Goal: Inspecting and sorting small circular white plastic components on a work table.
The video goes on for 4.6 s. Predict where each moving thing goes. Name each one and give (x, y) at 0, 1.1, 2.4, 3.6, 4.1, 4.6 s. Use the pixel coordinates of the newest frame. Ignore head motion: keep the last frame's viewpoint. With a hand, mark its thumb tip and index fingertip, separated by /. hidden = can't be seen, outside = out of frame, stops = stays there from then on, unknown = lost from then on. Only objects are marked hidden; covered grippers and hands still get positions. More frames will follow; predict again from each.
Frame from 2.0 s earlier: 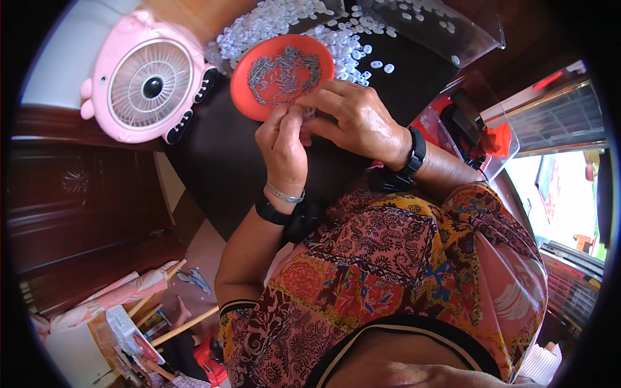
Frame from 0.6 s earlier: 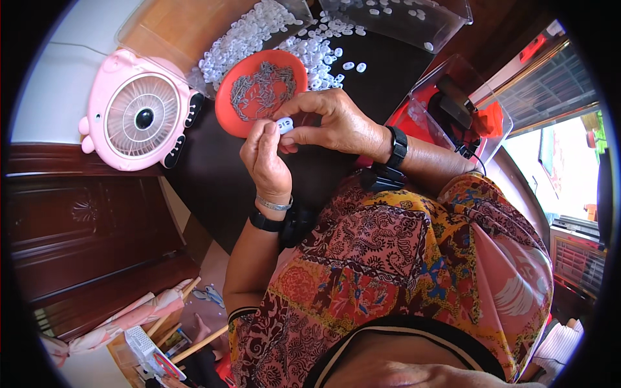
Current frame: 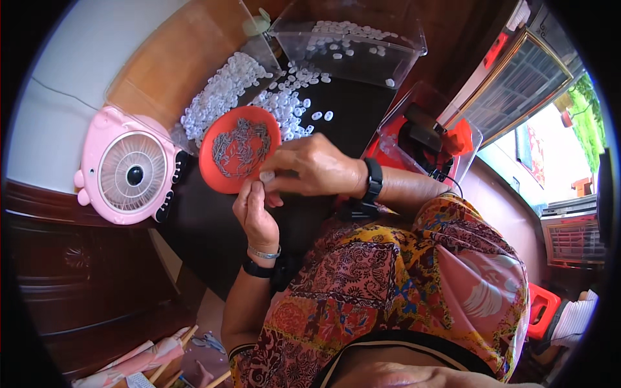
small white plastic piece with holes: hidden hidden (261, 169) (269, 173) (269, 173) (271, 178)
left hand: (255, 180)/(271, 185) (263, 177)/(275, 184) (260, 174)/(271, 181) (269, 178)/(275, 187) stops
right hand: (274, 181)/(270, 167) (303, 108)/(302, 102) (269, 171)/(266, 169) (276, 174)/(277, 171) (281, 179)/(274, 171) (282, 183)/(274, 173)

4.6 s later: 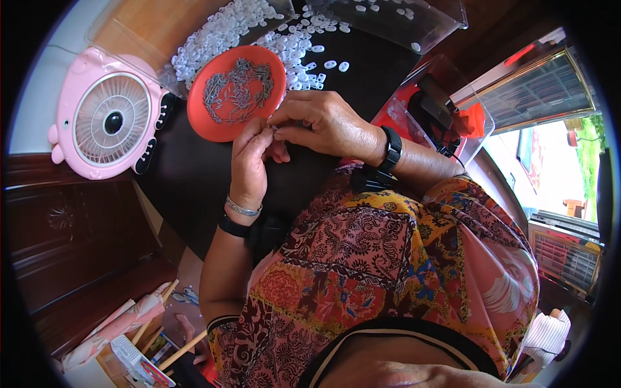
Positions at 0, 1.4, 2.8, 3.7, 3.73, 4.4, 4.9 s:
small white plastic piece with holes: (271, 127) (257, 126) (133, 97) (144, 93) (145, 93) (110, 106) (108, 108)
small metal pin: hidden hidden (131, 85) (139, 88) (140, 89) (109, 97) (106, 98)
left hand: (266, 126)/(277, 134) (253, 130)/(261, 134) (130, 104)/(145, 116) (143, 97)/(159, 107) (145, 97)/(160, 107) (107, 111)/(124, 113) (103, 114)/(119, 115)
right hand: (283, 134)/(275, 121) (225, 69)/(230, 63) (136, 78)/(142, 84) (145, 82)/(155, 75) (145, 83)/(156, 75) (256, 9)/(257, 4) (279, 43)/(275, 31)

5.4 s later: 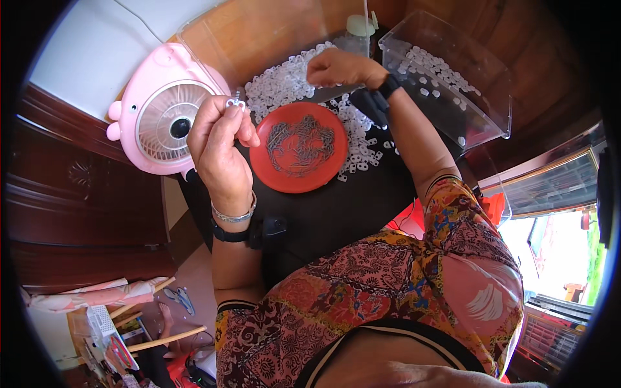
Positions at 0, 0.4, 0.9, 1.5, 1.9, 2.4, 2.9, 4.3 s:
small white plastic piece with holes: (235, 104) (251, 102) (247, 101) (243, 102) (248, 100) (253, 96) (254, 100) (249, 100)
white oval plastic cap: hidden (279, 77) (262, 100) (257, 97) (258, 91) (253, 82) (253, 92) (253, 101)
left hand: (231, 106)/(241, 113) (245, 103)/(255, 114) (239, 103)/(253, 110) (231, 104)/(246, 111) (240, 101)/(254, 107) (250, 98)/(259, 107) (251, 102)/(258, 116) (237, 96)/(253, 102)
right hand: (311, 82)/(316, 84) (287, 73)/(272, 69) (276, 107)/(254, 97) (268, 97)/(254, 95) (272, 86)/(259, 88) (267, 79)/(259, 75) (267, 92)/(257, 87) (260, 119)/(248, 93)

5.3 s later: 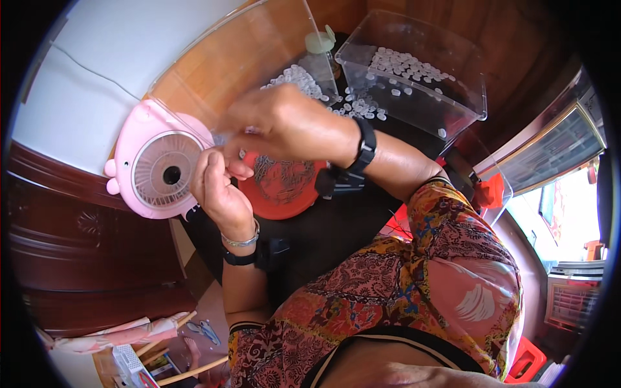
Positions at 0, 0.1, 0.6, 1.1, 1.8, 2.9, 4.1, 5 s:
small white plastic piece with holes: hidden hidden hidden hidden hidden (238, 134) (220, 135) (213, 139)
left hand: (211, 153)/(232, 151) (201, 156)/(226, 153) (217, 143)/(235, 143) (247, 138)/(257, 146) (269, 147)/(268, 151) (243, 137)/(251, 147) (215, 137)/(227, 137) (207, 143)/(221, 141)
right hand: (238, 145)/(229, 132) (263, 79)/(258, 66) (273, 101)/(268, 101) (300, 130)/(295, 128) (300, 134)/(294, 132) (244, 131)/(238, 129) (232, 138)/(228, 137) (280, 189)/(279, 184)

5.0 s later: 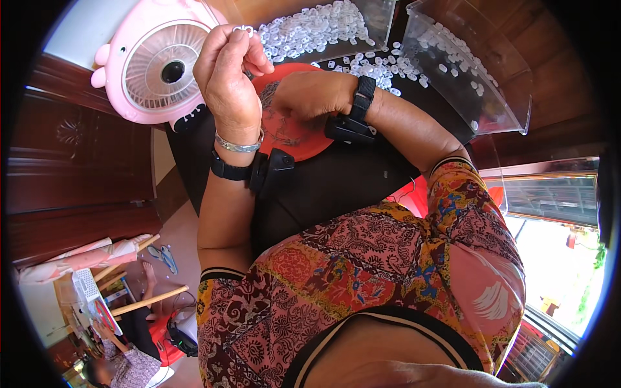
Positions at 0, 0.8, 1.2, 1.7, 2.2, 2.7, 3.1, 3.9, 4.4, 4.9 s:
small white plastic piece with holes: (245, 31) (249, 29) (272, 40) (258, 38) (255, 39) (251, 33) (275, 38) (252, 34) (240, 31) (240, 27)
left hand: (236, 33)/(254, 37) (242, 31)/(257, 36) (262, 40)/(277, 44) (246, 39)/(261, 43) (240, 37)/(257, 43) (239, 32)/(258, 38) (264, 36)/(276, 35) (241, 34)/(255, 40) (232, 30)/(248, 35) (232, 30)/(249, 33)
right hand: (293, 117)/(292, 111) (274, 79)/(265, 74) (281, 32)/(275, 26) (274, 40)/(267, 35) (272, 44)/(270, 39) (272, 38)/(279, 38) (276, 28)/(278, 38) (268, 41)/(269, 40) (279, 64)/(286, 61) (287, 114)/(280, 111)

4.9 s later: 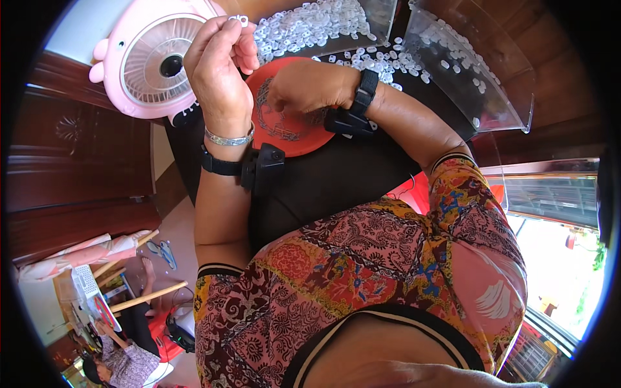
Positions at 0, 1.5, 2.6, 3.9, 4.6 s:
small white plastic piece with holes: (239, 20) (256, 28) (271, 35) (274, 37) (265, 28)
left hand: (230, 23)/(248, 26) (243, 26)/(259, 35) (267, 36)/(276, 47) (272, 37)/(278, 49) (261, 29)/(272, 40)
right hand: (287, 110)/(280, 107) (271, 44)/(265, 37) (282, 22)/(280, 16) (279, 29)/(282, 27) (332, 52)/(333, 45)

